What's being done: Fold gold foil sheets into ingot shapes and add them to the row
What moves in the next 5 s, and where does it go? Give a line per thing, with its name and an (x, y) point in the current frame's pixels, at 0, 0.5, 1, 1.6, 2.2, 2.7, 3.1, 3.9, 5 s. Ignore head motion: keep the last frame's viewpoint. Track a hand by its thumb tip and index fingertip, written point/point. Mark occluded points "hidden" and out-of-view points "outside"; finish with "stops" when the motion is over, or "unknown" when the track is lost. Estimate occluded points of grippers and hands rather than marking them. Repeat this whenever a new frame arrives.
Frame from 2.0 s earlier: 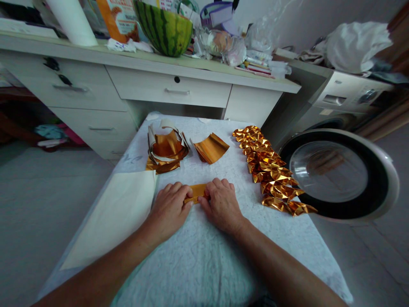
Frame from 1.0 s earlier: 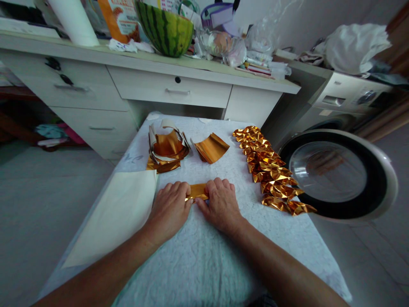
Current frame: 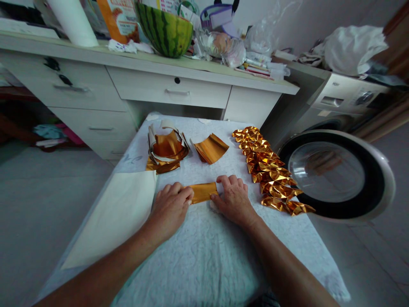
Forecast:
gold foil sheet with white backing: (201, 193) (201, 192) (201, 193) (202, 196) (202, 196) (203, 187) (204, 184) (198, 179) (201, 194)
left hand: (187, 200)/(190, 202) (191, 202)/(190, 203) (192, 201)/(191, 199) (191, 200)/(193, 197) (192, 201)/(194, 197) (193, 190)/(193, 191) (187, 188)/(185, 181) (192, 186)/(195, 180) (188, 193)/(194, 191)
right hand: (214, 195)/(217, 183) (226, 192)/(221, 184) (209, 195)/(211, 186) (211, 197)/(210, 184) (214, 196)/(214, 196) (216, 187)/(219, 191) (217, 183)/(218, 184) (200, 204)/(194, 186) (218, 190)/(212, 187)

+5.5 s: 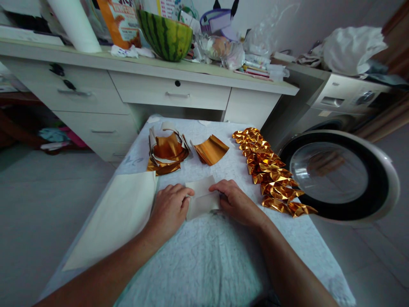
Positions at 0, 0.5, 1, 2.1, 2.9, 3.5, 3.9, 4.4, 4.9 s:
left hand: (188, 198)/(194, 197) (187, 197)/(188, 179) (189, 197)/(188, 185) (189, 196)/(190, 183) (191, 197)/(191, 197) (190, 196)/(190, 188) (189, 195)/(189, 185) (188, 195)/(189, 183) (189, 195)/(190, 195)
right hand: (224, 200)/(208, 192) (216, 206)/(208, 194) (209, 203)/(208, 208) (209, 194)/(208, 196) stops

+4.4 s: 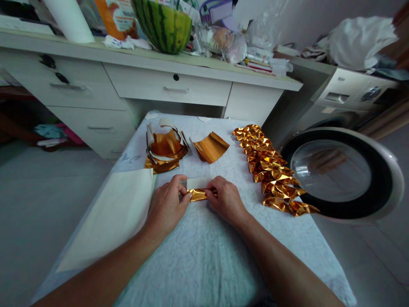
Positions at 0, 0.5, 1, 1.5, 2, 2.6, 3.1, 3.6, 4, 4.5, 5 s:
left hand: (187, 193)/(188, 181) (188, 194)/(189, 193) (191, 197)/(195, 198) (194, 206)/(202, 195) (195, 207)/(202, 197) (195, 212)/(201, 198) (194, 216)/(192, 203) (194, 216)/(191, 204) (194, 216)/(189, 204) (194, 213)/(191, 211) (192, 202)/(196, 196)
right hand: (209, 191)/(207, 192) (208, 190)/(207, 192) (208, 190)/(207, 192) (215, 188)/(215, 190) (215, 188)/(214, 188) (206, 194)/(205, 198) (198, 196)/(203, 191) (203, 197)/(206, 176) (218, 194)/(218, 170) (223, 198)/(218, 188) (214, 195)/(210, 195)

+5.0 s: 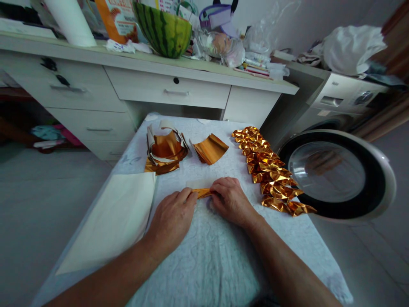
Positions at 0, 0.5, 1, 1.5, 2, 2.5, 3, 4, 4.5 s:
left hand: (192, 203)/(196, 197) (189, 198)/(195, 196) (193, 200)/(197, 189) (195, 205)/(201, 197) (199, 202)/(203, 203) (199, 202)/(201, 207) (199, 203)/(200, 210) (198, 202)/(200, 207) (199, 200)/(199, 204)
right hand: (214, 196)/(209, 196) (219, 196)/(213, 195) (215, 200)/(210, 198) (213, 203)/(206, 203) (210, 203)/(208, 204) (208, 204)/(208, 204) (204, 204)/(203, 205) (208, 203)/(209, 204) (208, 200)/(211, 203)

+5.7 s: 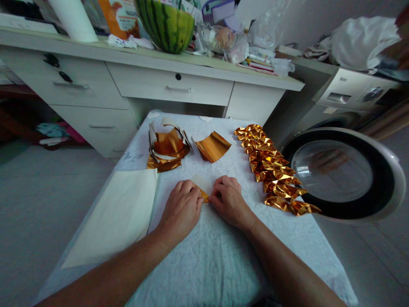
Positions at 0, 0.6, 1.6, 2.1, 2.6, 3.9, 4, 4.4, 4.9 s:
gold foil sheet with white backing: (203, 194) (204, 197) (204, 198) (205, 199) (206, 199) (199, 187) (199, 185) (202, 180) (209, 183)
left hand: (201, 199)/(200, 201) (201, 198)/(208, 198) (200, 199)/(206, 198) (199, 200)/(206, 198) (200, 200)/(207, 198) (190, 188)/(191, 170) (190, 187)/(187, 167) (195, 187)/(193, 177) (195, 191)/(191, 170)
right hand: (209, 198)/(212, 200) (212, 197)/(212, 193) (212, 199)/(213, 170) (219, 200)/(214, 170) (220, 195)/(220, 172) (214, 196)/(216, 178) (214, 193)/(220, 171) (214, 189)/(215, 188) (217, 186)/(222, 189)

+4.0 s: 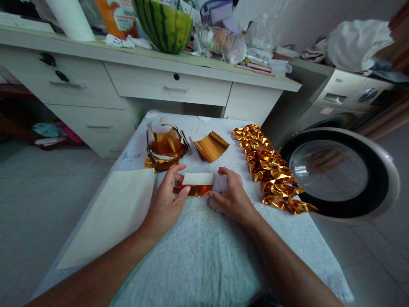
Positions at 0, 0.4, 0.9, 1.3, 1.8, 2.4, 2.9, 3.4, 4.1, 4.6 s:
gold foil sheet with white backing: (197, 184) (200, 180) (207, 183) (207, 184) (207, 190) stops
left hand: (188, 186)/(185, 167) (193, 187)/(191, 176) (193, 190)/(189, 169) (188, 194)/(200, 189) (200, 202)/(204, 205) (201, 209)/(212, 207) (199, 210)/(211, 208) (199, 209)/(209, 204) (204, 204)/(207, 206) (203, 202)/(206, 206)
right hand: (212, 193)/(218, 170) (212, 188)/(212, 187) (214, 185)/(219, 188) (217, 184)/(224, 182) (217, 187)/(214, 186) (216, 187)/(210, 188) (213, 196)/(210, 190) (204, 211)/(210, 190) (205, 216)/(208, 191) (209, 207)/(209, 204)

